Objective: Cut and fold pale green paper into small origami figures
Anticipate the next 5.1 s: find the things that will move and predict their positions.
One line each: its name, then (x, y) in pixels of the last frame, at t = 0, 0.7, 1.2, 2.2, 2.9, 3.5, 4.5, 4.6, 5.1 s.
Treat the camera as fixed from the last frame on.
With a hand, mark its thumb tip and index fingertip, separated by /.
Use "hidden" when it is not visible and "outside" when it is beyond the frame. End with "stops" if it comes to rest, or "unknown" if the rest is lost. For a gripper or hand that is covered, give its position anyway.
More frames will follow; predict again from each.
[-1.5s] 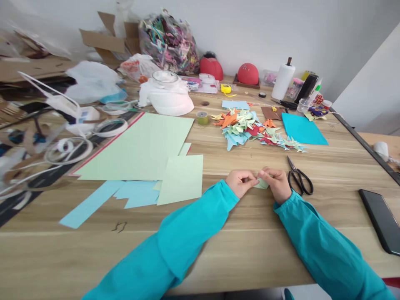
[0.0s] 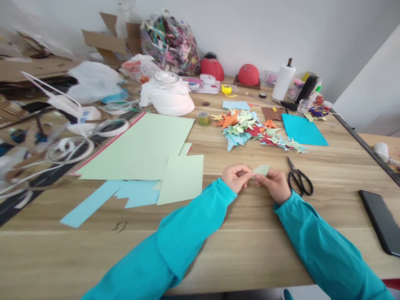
small folded pale green paper: (261, 170) (262, 165) (262, 164) (258, 172) (258, 172) (257, 174) (258, 178) stops
left hand: (258, 173)/(252, 177) (255, 169)/(251, 172) (256, 175)/(256, 163) (256, 170)/(253, 170) (258, 171)/(250, 173) (253, 167)/(247, 174) (253, 167)/(248, 181) stops
right hand: (255, 177)/(255, 180) (260, 170)/(258, 176) (262, 170)/(258, 164) (261, 171)/(257, 168) (266, 166)/(261, 167) (264, 168)/(261, 171) (261, 170)/(263, 180) stops

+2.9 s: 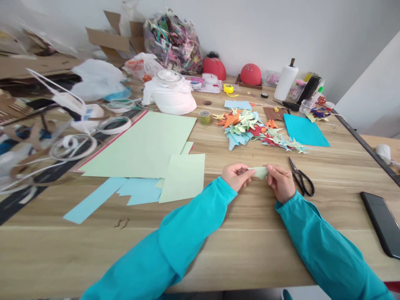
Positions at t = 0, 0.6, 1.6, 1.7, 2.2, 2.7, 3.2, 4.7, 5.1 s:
small folded pale green paper: (260, 172) (259, 174) (259, 178) (259, 179) (260, 177) (258, 178) (257, 177) (268, 173) (267, 177)
left hand: (260, 171)/(252, 173) (255, 166)/(249, 174) (255, 166)/(250, 181) (255, 167)/(249, 181) (257, 168)/(249, 180) (256, 167)/(249, 180) (251, 162)/(248, 180) (261, 178)/(258, 180) (259, 176)/(260, 177)
right hand: (268, 166)/(262, 167) (266, 167)/(262, 171) (263, 169)/(265, 180) (262, 170)/(264, 180) (263, 168)/(264, 179) (262, 169)/(263, 179) (262, 170)/(263, 180) (260, 176)/(261, 172) (261, 175)/(262, 177)

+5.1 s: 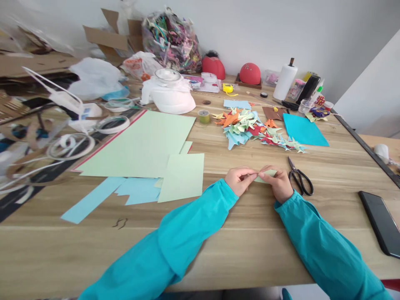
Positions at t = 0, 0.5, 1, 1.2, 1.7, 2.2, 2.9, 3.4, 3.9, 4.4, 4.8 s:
small folded pale green paper: (266, 177) (263, 179) (265, 173) (265, 173) (263, 174) (259, 177) (255, 180) (252, 181) stops
left hand: (258, 176)/(259, 177) (259, 177)/(258, 180) (257, 176)/(259, 170) (255, 174)/(258, 169) (257, 173)/(256, 170) (257, 177)/(256, 168) (254, 170)/(252, 164) (253, 170)/(254, 166) (256, 172)/(255, 168) (259, 178)/(257, 171) (259, 177)/(257, 171)
right hand: (260, 175)/(261, 177) (266, 166)/(259, 175) (277, 159)/(262, 166) (274, 162)/(262, 167) (264, 174)/(258, 169) (266, 166)/(259, 168) (264, 167)/(261, 166) (258, 174)/(255, 174) (257, 175)/(257, 175) (257, 175)/(260, 180) (257, 176)/(260, 180)

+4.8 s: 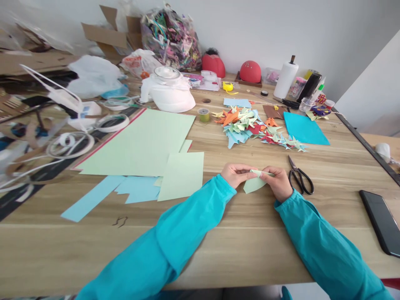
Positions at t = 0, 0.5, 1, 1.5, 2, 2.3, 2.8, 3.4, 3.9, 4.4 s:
right hand: (257, 175)/(260, 178) (258, 177)/(260, 180) (257, 175)/(259, 178) (255, 179)/(258, 181) (262, 174)/(258, 171) (256, 178)/(257, 171) (256, 177)/(258, 172) stops

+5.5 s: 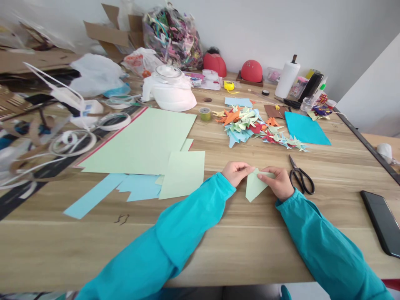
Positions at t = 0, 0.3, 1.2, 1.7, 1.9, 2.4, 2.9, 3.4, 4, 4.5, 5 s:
small folded pale green paper: (256, 184) (257, 182) (256, 182) (253, 191) (253, 192) (255, 192) (256, 196) (256, 197) (253, 193) stops
left hand: (257, 169)/(255, 172) (253, 162)/(252, 170) (258, 170)/(253, 174) (260, 178)/(253, 180) (260, 178)/(253, 180) (261, 179)/(253, 182) (261, 181)/(256, 187) (263, 181)/(255, 187) (262, 179)/(255, 183) stops
right hand: (257, 176)/(258, 177) (258, 175)/(259, 175) (257, 175)/(258, 175) (255, 179)/(258, 183) (255, 177)/(259, 183) (257, 175)/(261, 184) (254, 183)/(266, 188) (256, 179)/(267, 186) (252, 187)/(261, 189) stops

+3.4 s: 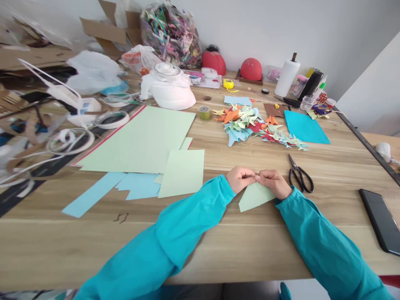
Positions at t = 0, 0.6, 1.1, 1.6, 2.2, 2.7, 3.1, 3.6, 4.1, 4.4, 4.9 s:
small folded pale green paper: (255, 195) (252, 192) (252, 191) (252, 189) (254, 195) (252, 187) (252, 190) (252, 186) (262, 179) (259, 165) (260, 160)
left hand: (262, 179)/(254, 186) (261, 177)/(255, 182) (263, 176)/(254, 182) (262, 175)/(254, 180) (263, 180)/(256, 185) (260, 171)/(253, 178) (263, 179)/(252, 183) (259, 168)/(253, 178) (261, 171)/(253, 177) (255, 165)/(253, 168) (257, 165)/(253, 175)
right hand: (255, 177)/(267, 185) (251, 186)/(260, 187) (253, 184)/(257, 187) (252, 184)/(258, 189) (253, 185)/(259, 191) (253, 183)/(262, 187) (252, 184)/(260, 188) (253, 182)/(263, 185) (261, 171)/(265, 171) (259, 174)/(258, 167) (260, 170)/(261, 173)

